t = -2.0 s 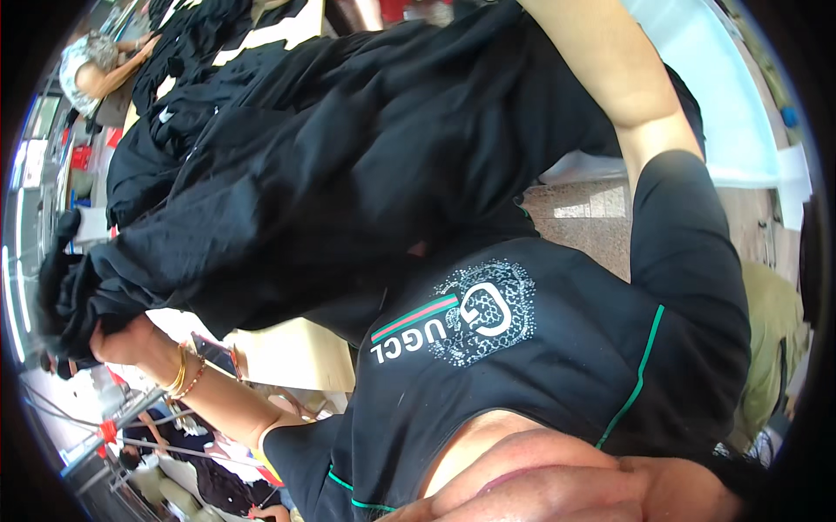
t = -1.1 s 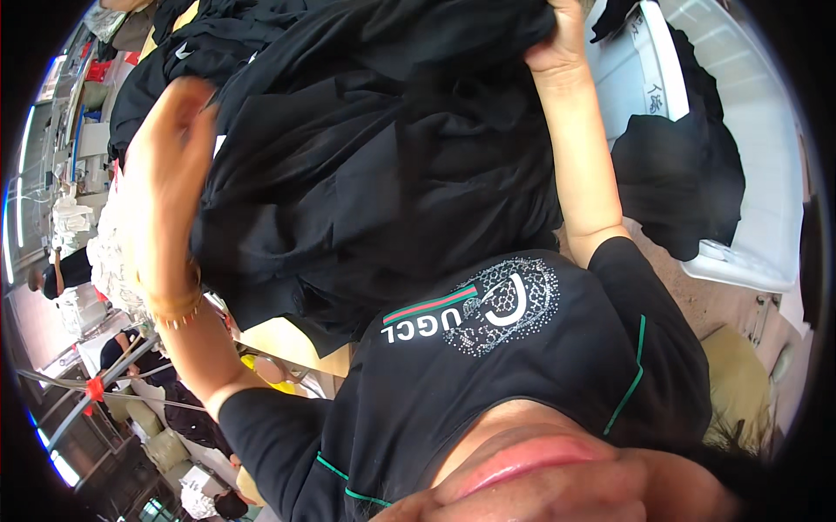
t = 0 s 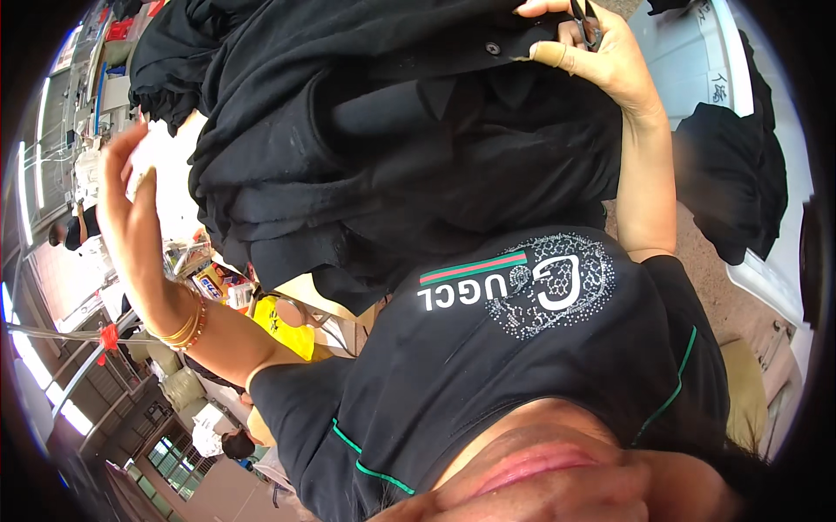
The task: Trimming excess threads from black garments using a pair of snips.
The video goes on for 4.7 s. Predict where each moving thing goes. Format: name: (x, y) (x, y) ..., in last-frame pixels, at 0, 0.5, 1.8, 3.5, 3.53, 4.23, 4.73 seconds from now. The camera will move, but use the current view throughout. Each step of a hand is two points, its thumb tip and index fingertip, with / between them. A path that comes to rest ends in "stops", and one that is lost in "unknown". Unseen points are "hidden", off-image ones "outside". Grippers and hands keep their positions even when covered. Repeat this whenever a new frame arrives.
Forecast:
black buttoned garment: (405, 124) (408, 125) (445, 168) (452, 136) (443, 133) (441, 123) (446, 126)
metal thread snips: (583, 26) (630, 80) (533, 95) (587, 47) (570, 41) (528, 14) (542, 11)
left hand: (146, 168)/(141, 127) (234, 15)/outside (420, 126)/(444, 91) (480, 6)/(488, 25) (457, 5)/(466, 10) outside outside
right hand: (529, 54)/(529, 16) (565, 75)/(569, 57) (512, 113)/(500, 71) (612, 88)/(627, 47) (589, 79)/(599, 33) (496, 29)/outside (509, 29)/outside

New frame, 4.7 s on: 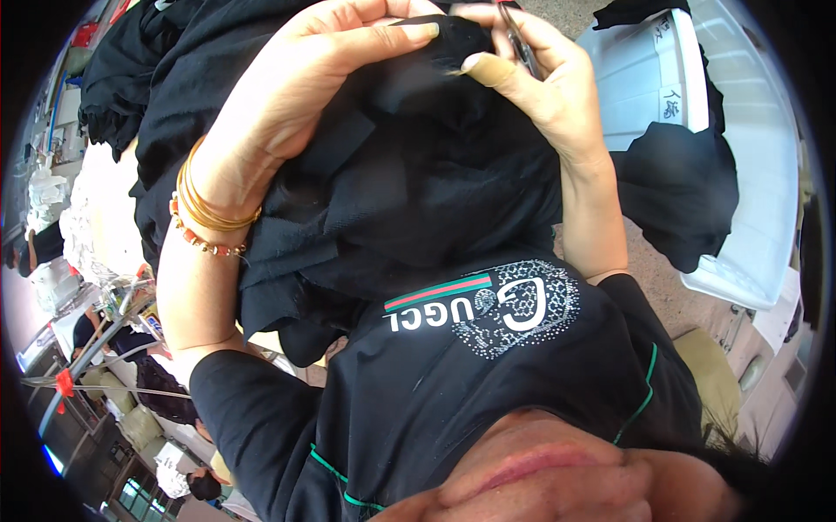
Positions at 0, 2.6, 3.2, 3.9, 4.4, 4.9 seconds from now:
black buttoned garment: (405, 157) (366, 161) (360, 143) (421, 149) (356, 214) (394, 215)
metal thread snips: (520, 46) (547, 46) (527, 36) (589, 75) (518, 277) (567, 214)
left hand: (412, 25)/(431, 18) (210, 31)/(216, 16) unknown
right hand: (484, 62)/(482, 22) (545, 62)/(540, 35) (506, 44)/(519, 8) (547, 81)/(543, 69) (477, 352)/(463, 337) (532, 241)/(512, 228)

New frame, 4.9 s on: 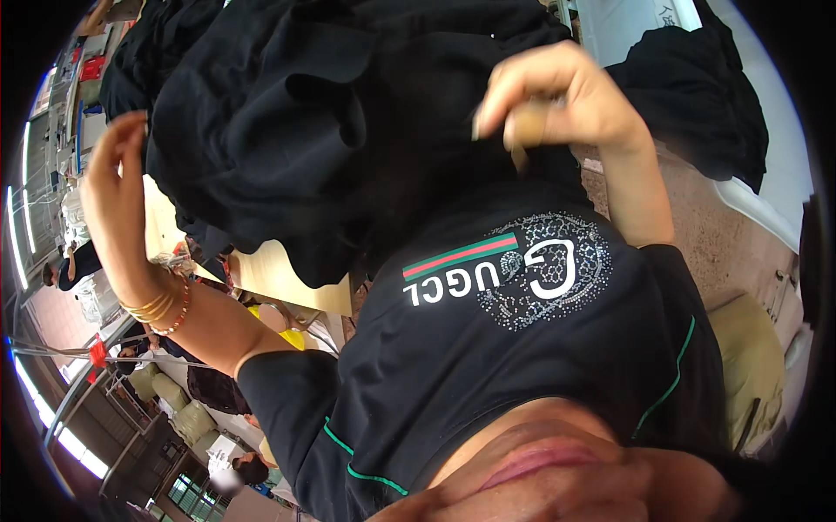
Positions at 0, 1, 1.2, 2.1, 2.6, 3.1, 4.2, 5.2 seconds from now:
black buttoned garment: (353, 130) (466, 125) (441, 97) (316, 115) (369, 153) (376, 148) (324, 173) (289, 182)
metal thread snips: (541, 102) (747, 193) (697, 86) outside outside outside (313, 23) outside
left hand: (133, 134)/(137, 120) (482, 54)/(456, 49) (421, 51)/(414, 34) (213, 38)/outside (315, 19)/(338, 3) (307, 9)/outside (227, 83)/(246, 58) (211, 151)/(219, 127)
right hand: (509, 138)/(481, 126) (726, 183)/(710, 144) (653, 67)/(655, 64) outside outside (428, 15)/outside (326, 59)/(262, 8) outside

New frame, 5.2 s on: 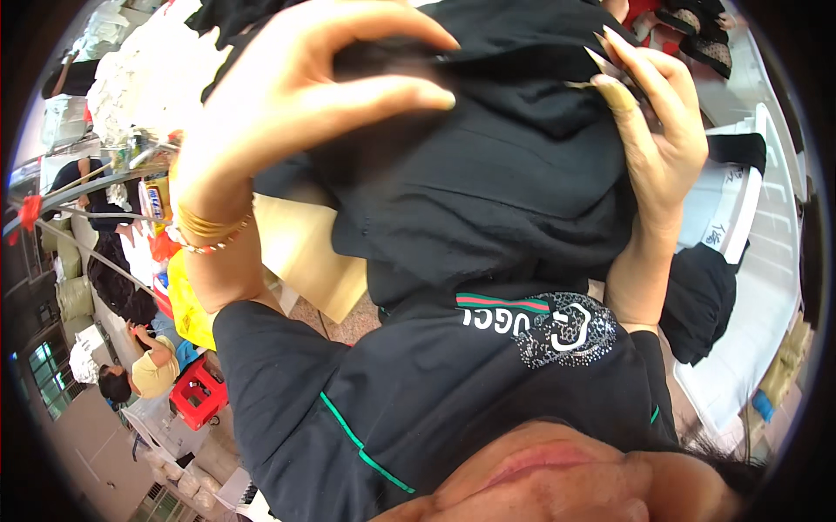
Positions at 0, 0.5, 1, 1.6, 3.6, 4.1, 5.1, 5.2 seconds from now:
black buttoned garment: (483, 157) (475, 145) (471, 138) (463, 148) (473, 119) (477, 158) (487, 165) (483, 166)
metal thread snips: (617, 70) (719, 99) (659, 111) (632, 121) hidden (632, 145) (641, 168) (624, 127)
right hand: (598, 81)/(613, 36) (712, 107)/(723, 86) (650, 117)/(659, 90) (609, 132)/(617, 92) (758, 171)/(752, 139) (598, 139)/(590, 118) (600, 157)/(601, 149) (581, 127)/(584, 96)

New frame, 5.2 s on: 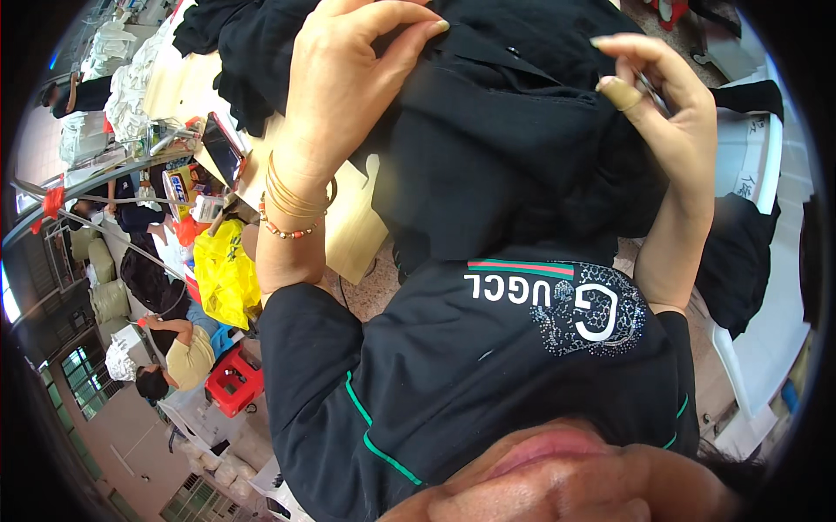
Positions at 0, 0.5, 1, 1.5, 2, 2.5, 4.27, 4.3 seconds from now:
black buttoned garment: (503, 137) (501, 135) (509, 144) (517, 147) (515, 147) (487, 150) (529, 151) (535, 150)
metal thread snips: (649, 89) (520, 17) (451, 30) (470, 22) (546, 87) (591, 138) (661, 94) (662, 94)
left hand: (432, 28)/(430, 13) (423, 14)/(425, 9) (428, 14)/(432, 9) (433, 8)/(440, 4) (441, 24)/(441, 5) (369, 5)/outside (603, 25)/(614, 23) (611, 30)/(629, 23)
right hand: (603, 90)/(603, 56) (500, 37)/outside (481, 48)/(451, 7) (477, 35)/(477, 7) (545, 36)/(546, 4) (562, 149)/(567, 124) (630, 97)/(645, 47) (628, 97)/(644, 47)

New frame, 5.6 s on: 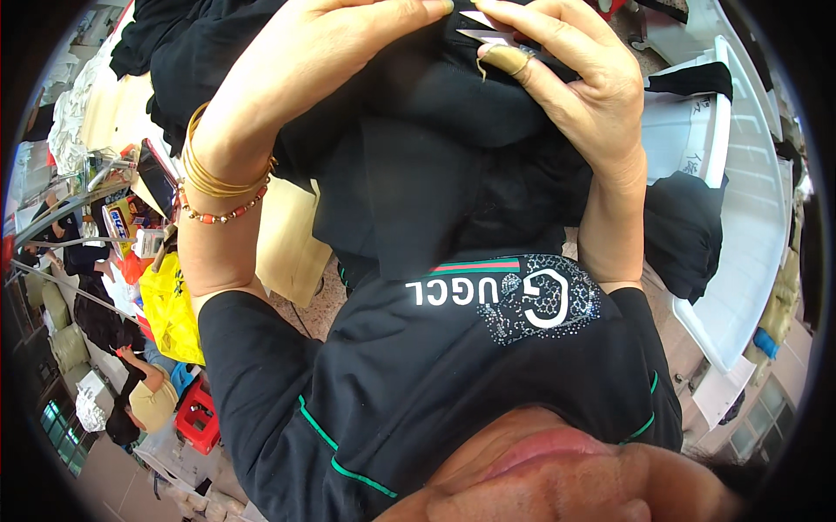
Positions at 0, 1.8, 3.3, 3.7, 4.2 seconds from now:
black buttoned garment: (438, 144) (453, 123) (474, 93) (437, 97) (542, 139)
metal thread snips: (509, 35) (613, 66) hidden (638, 106) (654, 74)
left hand: (448, 0)/outside outside unknown
right hand: (485, 56)/outside (602, 61)/(603, 39) (668, 70)/(660, 49) (646, 83)/(646, 63) (630, 63)/(631, 40)

